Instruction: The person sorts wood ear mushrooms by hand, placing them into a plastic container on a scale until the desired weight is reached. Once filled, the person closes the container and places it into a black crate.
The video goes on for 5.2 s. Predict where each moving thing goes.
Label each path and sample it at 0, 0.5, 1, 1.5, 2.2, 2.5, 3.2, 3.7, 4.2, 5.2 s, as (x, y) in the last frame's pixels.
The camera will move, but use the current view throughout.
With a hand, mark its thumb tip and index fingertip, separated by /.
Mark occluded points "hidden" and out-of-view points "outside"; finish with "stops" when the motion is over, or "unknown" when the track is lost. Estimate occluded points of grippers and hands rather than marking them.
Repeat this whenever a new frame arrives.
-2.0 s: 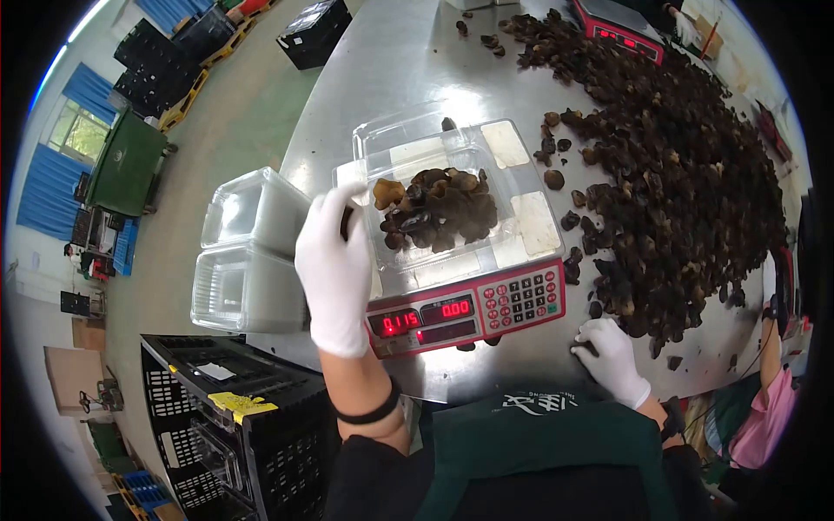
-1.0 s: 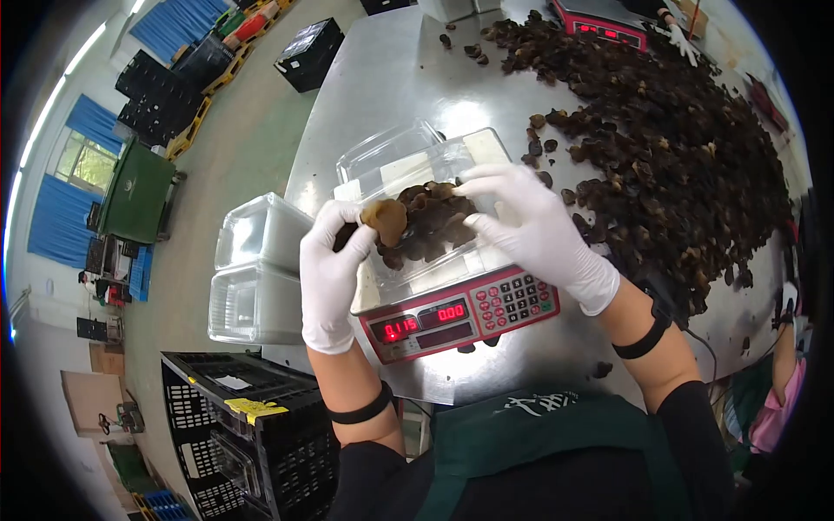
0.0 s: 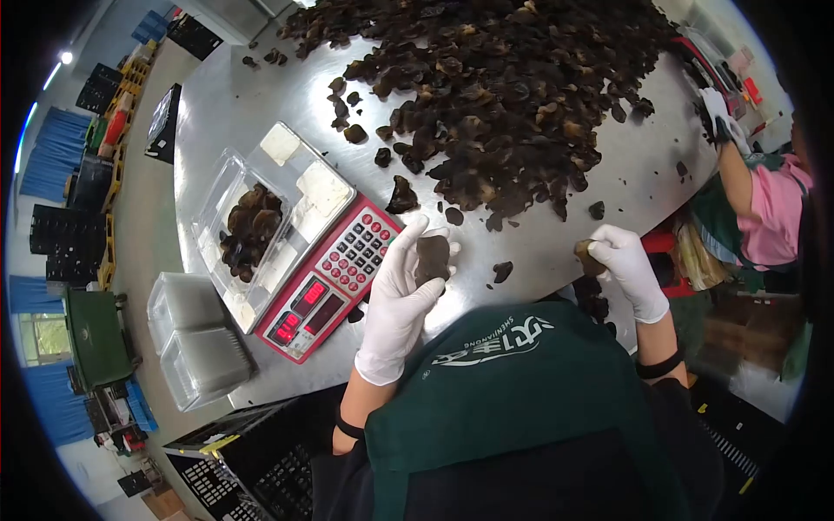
light brown wood ear mushroom: (433, 258) (437, 276) (467, 268) (476, 246) (488, 218) (485, 237) (507, 277) (488, 290) (238, 287) hidden
small brown wood ear mushroom: (589, 257) (498, 250) (516, 255) hidden hidden hidden hidden hidden hidden hidden
small handful of dark wood ear mushrooms: hidden hidden hidden hidden hidden hidden hidden (471, 154) (471, 126) (215, 227)
left hand: (447, 288)/(423, 217) (446, 285)/(407, 221) (465, 285)/(448, 245) (481, 262)/(480, 233) (490, 230)/(475, 216) (499, 246)/(482, 238) (505, 295)/(497, 279) (489, 303)/(490, 287) (251, 287)/(244, 262) (221, 292)/(181, 253)
right hand: (590, 243)/(590, 253) (479, 269)/(452, 241) (483, 263)/(483, 259) (607, 254)/(602, 241) (513, 218)/(505, 206) (507, 241)/(504, 229) (517, 213)/(520, 209) (482, 159)/(461, 150) (475, 100)/(436, 98) (217, 209)/(194, 184)

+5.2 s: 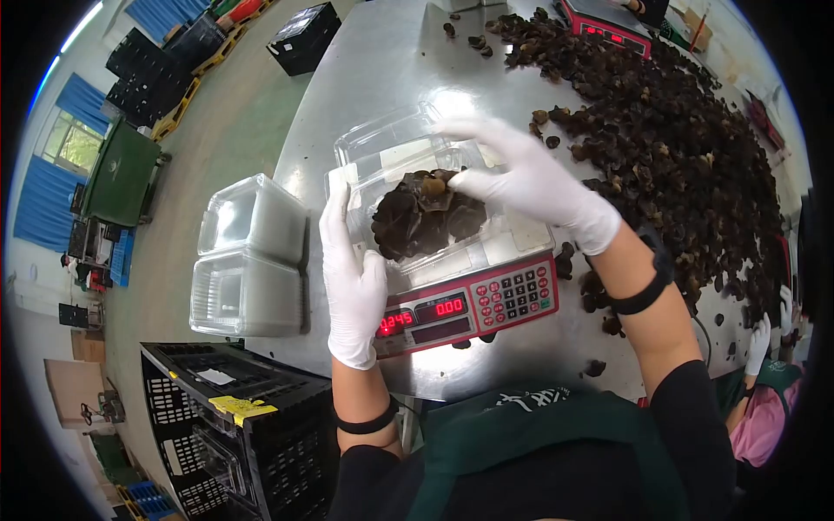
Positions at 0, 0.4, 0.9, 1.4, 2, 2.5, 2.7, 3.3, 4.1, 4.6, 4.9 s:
brown wood ear mushroom: hidden (570, 262) (574, 253) (599, 237) (559, 297) (538, 339) (541, 346) (564, 356) (565, 354) (374, 196) hidden
left hand: (364, 255)/(344, 184) (410, 231)/(407, 180) (413, 246)/(435, 179) (343, 271)/(323, 224) (540, 322)/(548, 294) (529, 340)/(533, 330) (525, 345)/(532, 337) (541, 350)/(549, 347) (545, 336)/(551, 347) (357, 219)/(351, 199) (371, 219)/(354, 186)
right hand: (456, 179)/(439, 129) (625, 203)/(617, 187) (568, 257)/(566, 252) (608, 216)/(574, 223) (565, 265)/(542, 278) (547, 345)/(537, 315) (543, 359)/(542, 334) (556, 356)/(566, 344) (572, 322)/(572, 344) (582, 310)/(572, 328) (618, 289)/(616, 289)

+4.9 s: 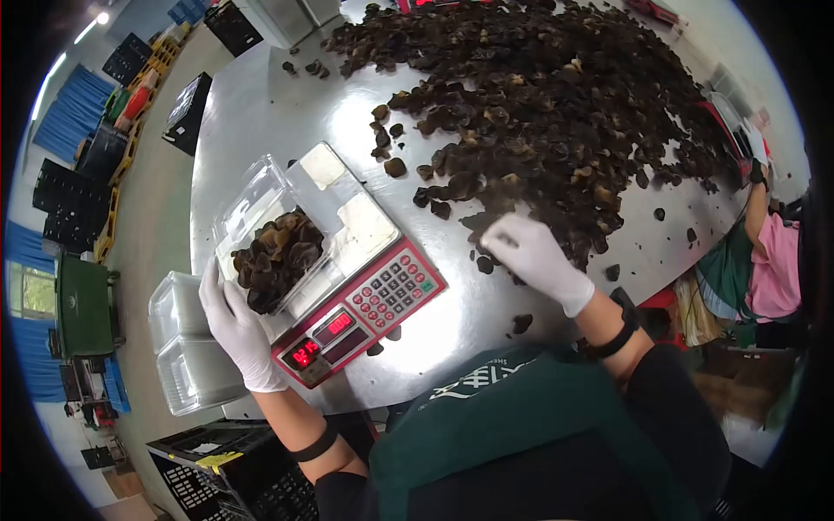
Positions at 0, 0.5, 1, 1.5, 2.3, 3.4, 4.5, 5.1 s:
clear plastic clamshell container: (274, 251) (274, 251) (274, 251) (274, 251) (274, 251) (274, 251) (256, 277) (276, 263)
broad dark wood ear mushroom: hidden (457, 185) (425, 243) (408, 285) (261, 340) hidden hidden hidden
left hand: (232, 282)/(213, 261) (223, 305)/(198, 287) (368, 304)/(365, 281) (416, 305)/(404, 300) (263, 338)/(247, 331) (158, 265)/(155, 262) (244, 323)/(220, 294) (259, 323)/(248, 298)
right hand: (491, 243)/(491, 243) (450, 172)/(452, 171) (414, 220)/(421, 227) (395, 256)/(400, 267) (288, 247)/(275, 241) (366, 253)/(358, 257) (309, 310)/(292, 304) (329, 237)/(318, 217)

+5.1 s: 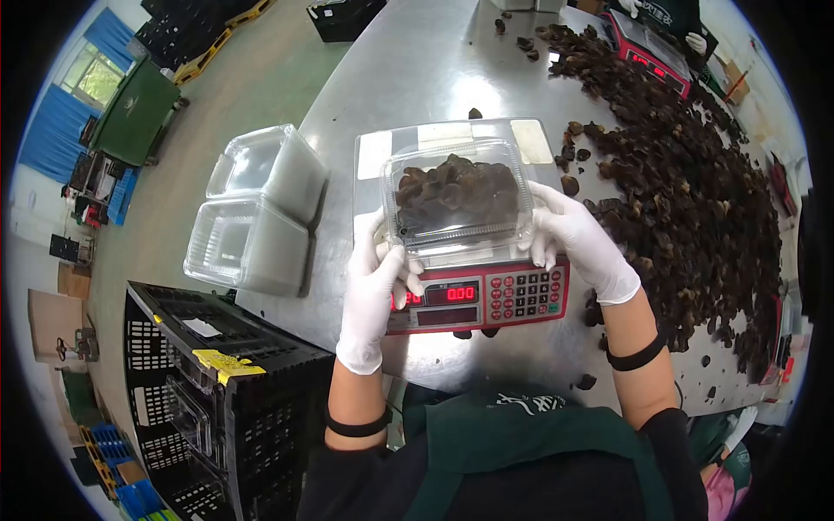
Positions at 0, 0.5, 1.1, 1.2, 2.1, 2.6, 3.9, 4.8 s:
clear plastic clamshell container: (456, 199) (513, 276) (550, 343) (540, 345) (192, 489) (189, 441) hidden hidden
clear plastic clamshell container: hidden hidden hidden hidden hidden hidden (189, 149) (453, 189)
left hand: (398, 247)/(391, 211) (448, 337)/(424, 284) (468, 417)/(429, 353) (459, 415)/(418, 355) outside/(161, 477) (197, 466)/(203, 465) (222, 151)/(216, 144) (607, 387)/(626, 367)
right hand: (535, 216)/(518, 187) (588, 313)/(586, 253) (616, 373)/(623, 308) (608, 377)/(616, 310) (445, 462)/(410, 385) (585, 340)/(560, 308) (678, 368)/(696, 353) (685, 351)/(689, 348)

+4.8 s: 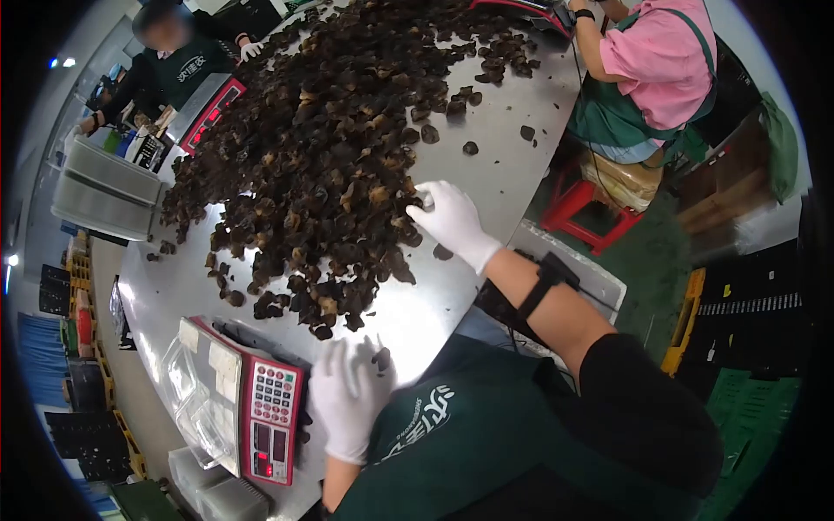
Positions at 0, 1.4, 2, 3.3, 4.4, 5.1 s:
left hand: (359, 367)/(341, 344) (377, 366)/(377, 356) (375, 362)/(372, 354) (374, 359)/(372, 352) (275, 404)/(243, 394) (233, 444)/(225, 437)
right hand: (414, 207)/(420, 193) (425, 236)/(421, 216) (333, 204)/(355, 195) (344, 270)/(325, 235) (304, 245)/(296, 241) (259, 206)/(253, 214)

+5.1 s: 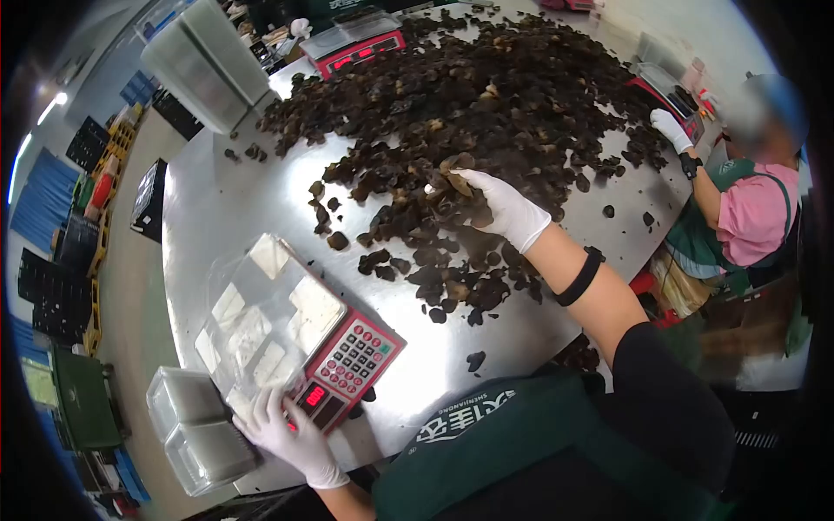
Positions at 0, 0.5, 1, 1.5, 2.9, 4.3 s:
clear plastic clamshell container: (258, 352) (274, 339) (266, 336) (264, 337) (281, 326) (288, 328)
large handful of wood ear mushrooms: (456, 195) (331, 258) (267, 350) (279, 341) stops
tan wood ear mushroom: hidden hidden hidden hidden (474, 138) (564, 257)
left hand: (284, 401)/(279, 390) (262, 419)/(232, 383) (264, 409)/(252, 380) (248, 406)/(243, 386) (246, 349)/(241, 346) (512, 314)/(499, 262)
right hand: (453, 168)/(438, 171) (299, 236)/(288, 252) (251, 343)/(237, 330) (265, 293)/(252, 295) (467, 135)/(470, 134) (557, 229)/(543, 243)

